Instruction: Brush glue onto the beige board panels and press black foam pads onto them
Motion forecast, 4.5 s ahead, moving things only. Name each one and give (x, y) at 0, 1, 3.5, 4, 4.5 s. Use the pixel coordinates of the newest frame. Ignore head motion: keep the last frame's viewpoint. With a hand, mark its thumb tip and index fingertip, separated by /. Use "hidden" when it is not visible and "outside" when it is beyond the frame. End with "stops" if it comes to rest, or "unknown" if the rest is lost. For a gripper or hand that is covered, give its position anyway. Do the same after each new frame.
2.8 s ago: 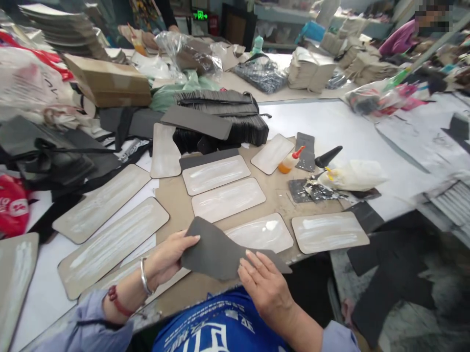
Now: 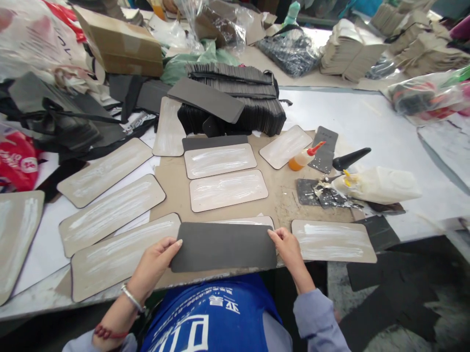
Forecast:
black foam pad: (225, 246) (221, 253) hidden hidden (247, 256)
left hand: (184, 243)/(181, 252) (182, 262)/(173, 275) (184, 279)/(192, 264) (203, 235)/(203, 217) (186, 245)/(186, 248)
right hand: (269, 231)/(273, 241) (263, 228)/(266, 232) unknown

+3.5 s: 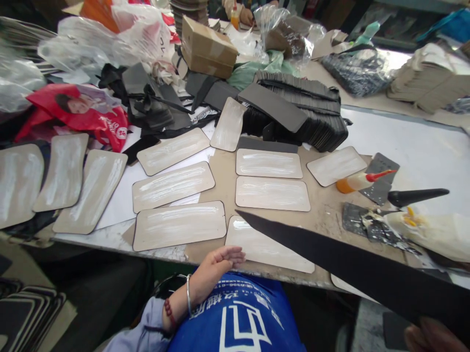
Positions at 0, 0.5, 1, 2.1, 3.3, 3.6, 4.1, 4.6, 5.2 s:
black foam pad: hidden hidden (302, 262) (269, 244) (268, 242) (271, 242) (268, 241) (269, 243) (272, 244)
left hand: (237, 263)/(241, 251) (260, 228)/(252, 213) (238, 232)/(235, 236) (232, 234)/(230, 239) (231, 236)/(228, 235) (253, 243)/(254, 230) (260, 249)/(258, 227) stops

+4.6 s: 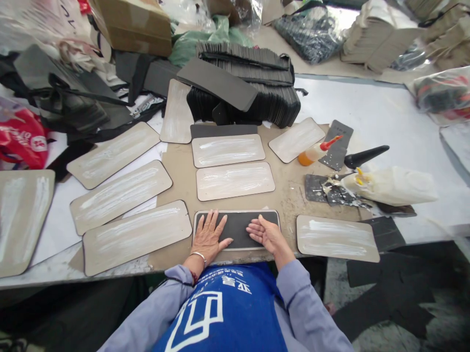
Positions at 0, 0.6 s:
right hand: (258, 216)/(252, 222) (285, 220)/(279, 221)

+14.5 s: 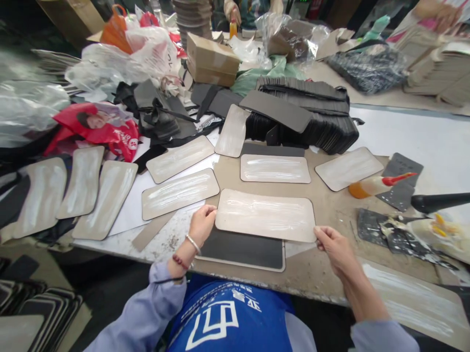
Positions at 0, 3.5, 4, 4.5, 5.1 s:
beige board panel: (265, 215) (225, 237) stops
black foam pad: hidden hidden (228, 262) (242, 248) (239, 246)

